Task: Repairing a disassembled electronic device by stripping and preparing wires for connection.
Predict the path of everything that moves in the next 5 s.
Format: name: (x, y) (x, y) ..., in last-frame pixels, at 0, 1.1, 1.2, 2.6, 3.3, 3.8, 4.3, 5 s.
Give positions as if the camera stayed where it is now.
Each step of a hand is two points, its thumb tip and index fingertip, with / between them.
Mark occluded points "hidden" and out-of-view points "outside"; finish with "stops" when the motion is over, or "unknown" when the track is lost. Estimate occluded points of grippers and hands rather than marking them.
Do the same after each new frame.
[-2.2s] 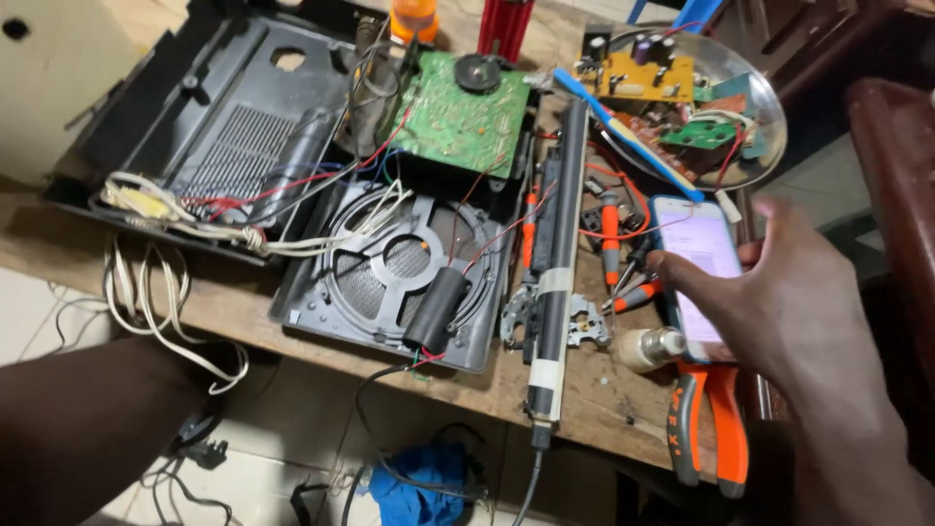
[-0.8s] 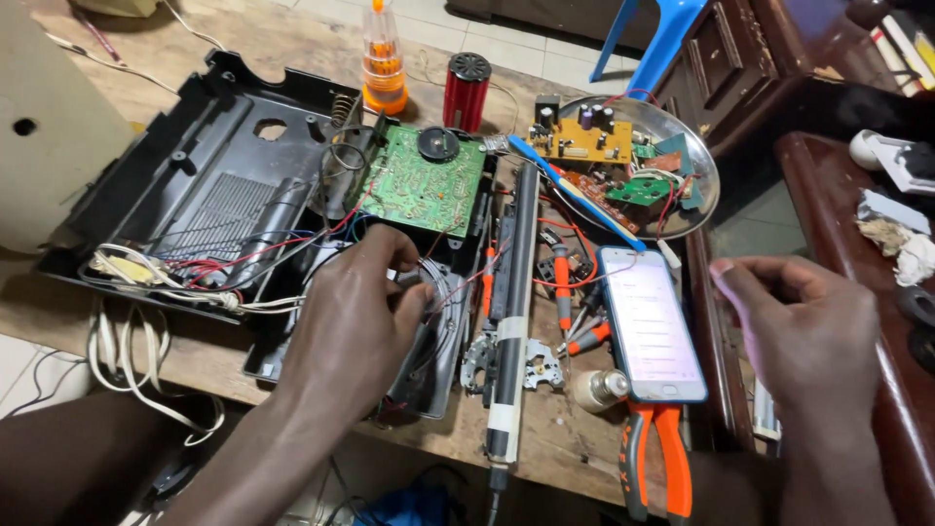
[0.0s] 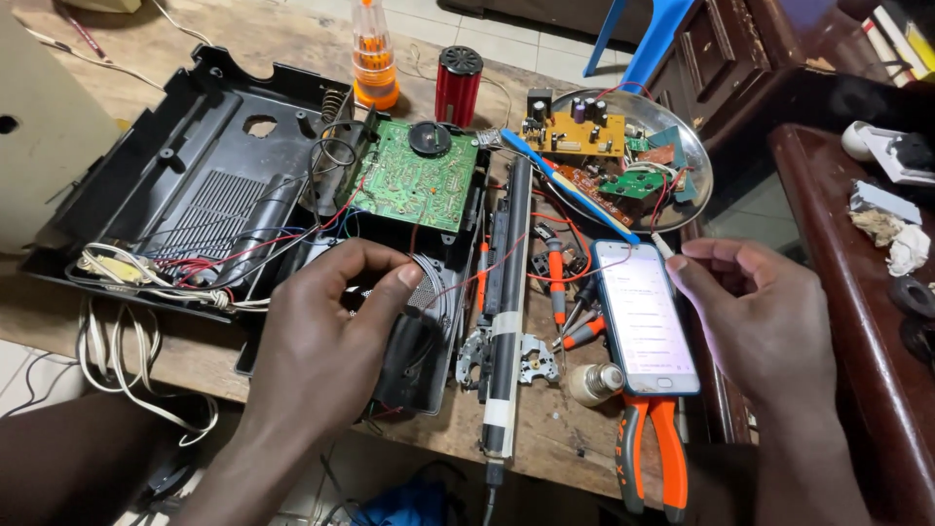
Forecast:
black cylindrical battery with red wire leads: (403, 361) (393, 360) (390, 361) (380, 353) (395, 359) stops
left hand: (411, 269)/(414, 281) (407, 279)/(414, 289) (406, 283)/(413, 294) (381, 267)/(386, 273) (401, 279)/(402, 274) (403, 280)/(403, 267) (406, 282)/(404, 273) (407, 282)/(405, 275)
right hand: (675, 263)/(681, 256) (471, 297)/(469, 281) (469, 298)/(468, 283) (489, 288)/(486, 273) (485, 282)/(482, 270) (477, 287)/(472, 269) (471, 293)/(477, 275) (474, 291)/(472, 281)

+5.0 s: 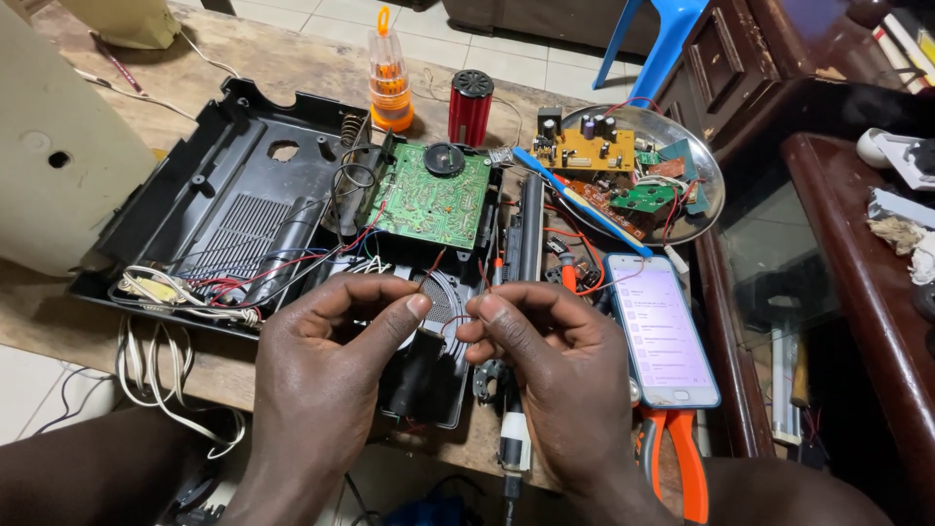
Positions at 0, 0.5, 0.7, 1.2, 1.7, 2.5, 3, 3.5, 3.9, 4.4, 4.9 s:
left hand: (424, 298)/(421, 291) (420, 297)/(420, 290) (419, 296)/(419, 291) (417, 295)/(414, 291) (420, 299)/(420, 295) (425, 303)/(425, 301) (407, 287)/(410, 291) stops
right hand: (488, 305)/(485, 296) (492, 303)/(489, 296) (496, 301)/(490, 297) (498, 300)/(494, 290) (489, 304)/(485, 296) (492, 302)/(488, 292) (511, 294)/(503, 293) (516, 291)/(500, 285) (506, 297)/(521, 280) (504, 296)/(517, 270) (505, 296)/(518, 261)

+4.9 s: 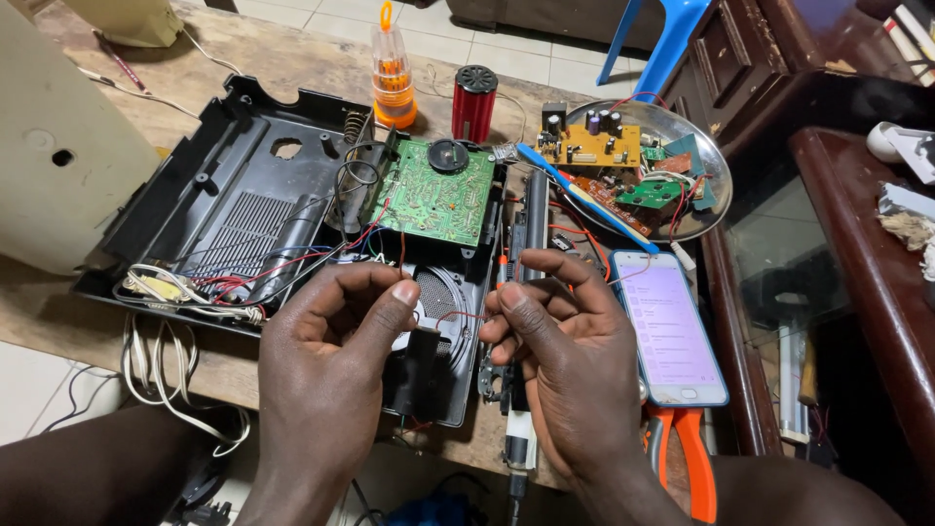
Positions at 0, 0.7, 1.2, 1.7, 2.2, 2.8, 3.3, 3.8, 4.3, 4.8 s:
left hand: (410, 286)/(410, 283) (412, 286)/(409, 285) (410, 286)/(410, 284) (411, 287)/(411, 286) (415, 292)/(415, 278) (415, 294)/(417, 281) (417, 298)/(422, 287) (421, 306)/(428, 297) (418, 298)/(421, 292) (424, 306)/(426, 304)
right hand: (508, 294)/(521, 258) (509, 292)/(521, 251) (509, 293)/(521, 250) (508, 293)/(525, 253) (497, 299)/(487, 278) (485, 306)/(485, 290) (477, 310)/(477, 289) (471, 312)/(475, 293) (496, 302)/(496, 286) (474, 310)/(474, 302)

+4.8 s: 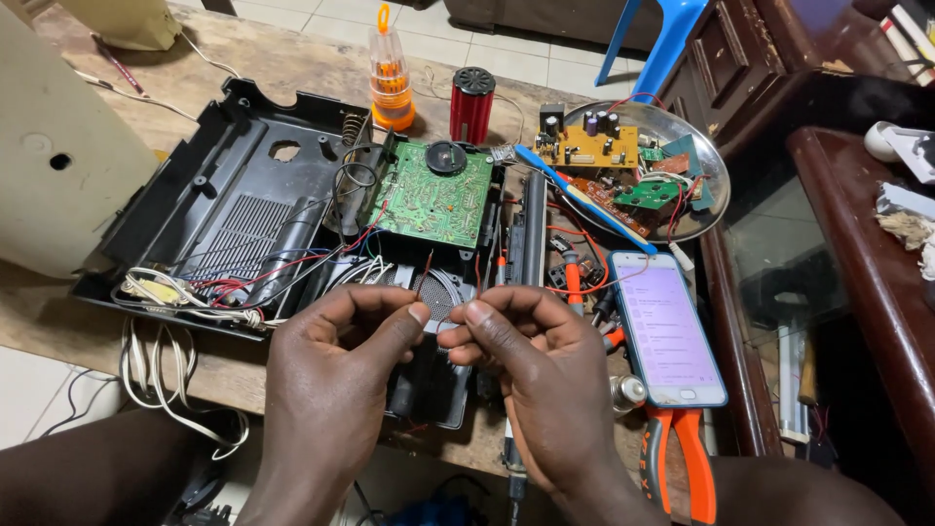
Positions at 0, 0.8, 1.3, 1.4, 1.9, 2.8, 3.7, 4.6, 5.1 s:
right hand: (471, 312)/(472, 304) (455, 314)/(456, 306) (454, 316)/(455, 308) (453, 316)/(456, 307) (452, 317)/(454, 309) (451, 318)/(455, 310) (458, 313)/(460, 306) (451, 318)/(456, 312) (451, 319)/(456, 310)

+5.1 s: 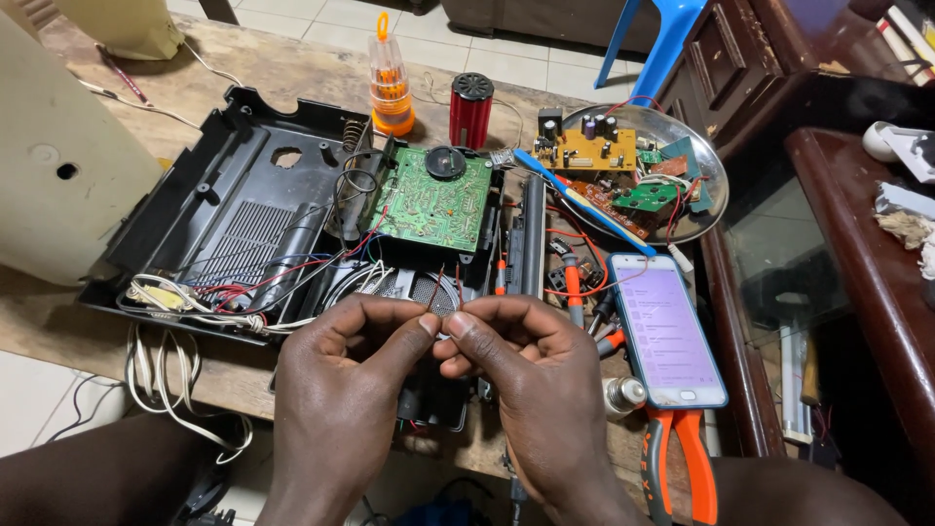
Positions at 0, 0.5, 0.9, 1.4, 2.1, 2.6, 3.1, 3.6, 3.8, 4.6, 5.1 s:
left hand: (430, 319)/(433, 321) (430, 321)/(435, 321) (431, 321)/(434, 322) (429, 317)/(429, 315) (406, 298)/(404, 296) (411, 298)/(409, 296) (411, 300)/(410, 294) (412, 301)/(412, 295) (412, 299)/(412, 295) (412, 293)/(412, 284) (411, 330)/(411, 315)
right hand: (451, 321)/(456, 313) (450, 322)/(454, 314) (451, 321)/(455, 313) (454, 320)/(458, 312) (485, 301)/(487, 303) (485, 301)/(488, 298) (485, 303)/(489, 298) (476, 305)/(484, 298) (477, 306)/(483, 298) (472, 319)/(472, 305) (463, 328)/(465, 327)

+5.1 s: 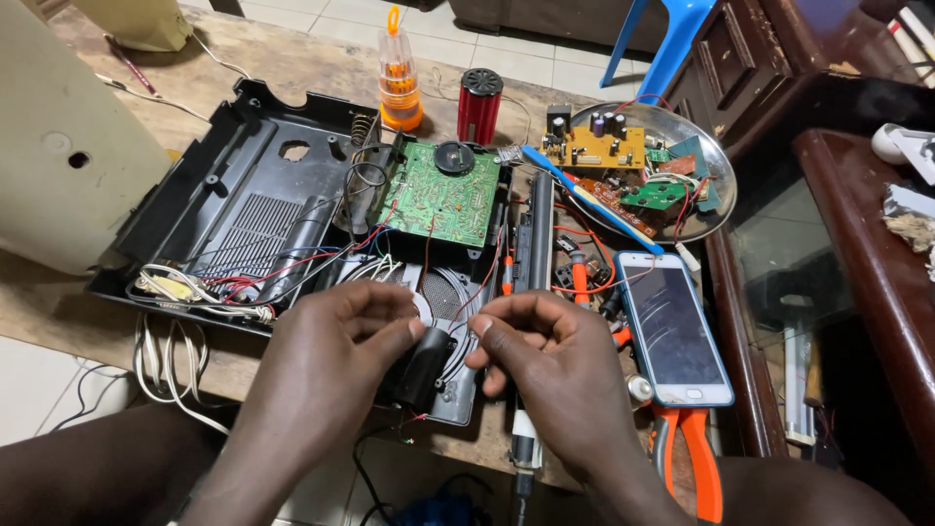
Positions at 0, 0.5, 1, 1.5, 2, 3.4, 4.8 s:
left hand: (420, 324)/(419, 311) (406, 419)/(399, 427) (409, 424)/(402, 425) (425, 424)/(406, 426) (432, 435)/(403, 431) (426, 411)/(419, 413) (416, 413)/(424, 418)
right hand: (471, 323)/(473, 323) (426, 430)/(421, 423) (417, 425)/(418, 429) (432, 418)/(423, 427) (436, 424)/(432, 425) (445, 393)/(443, 395) (441, 415)/(440, 419)

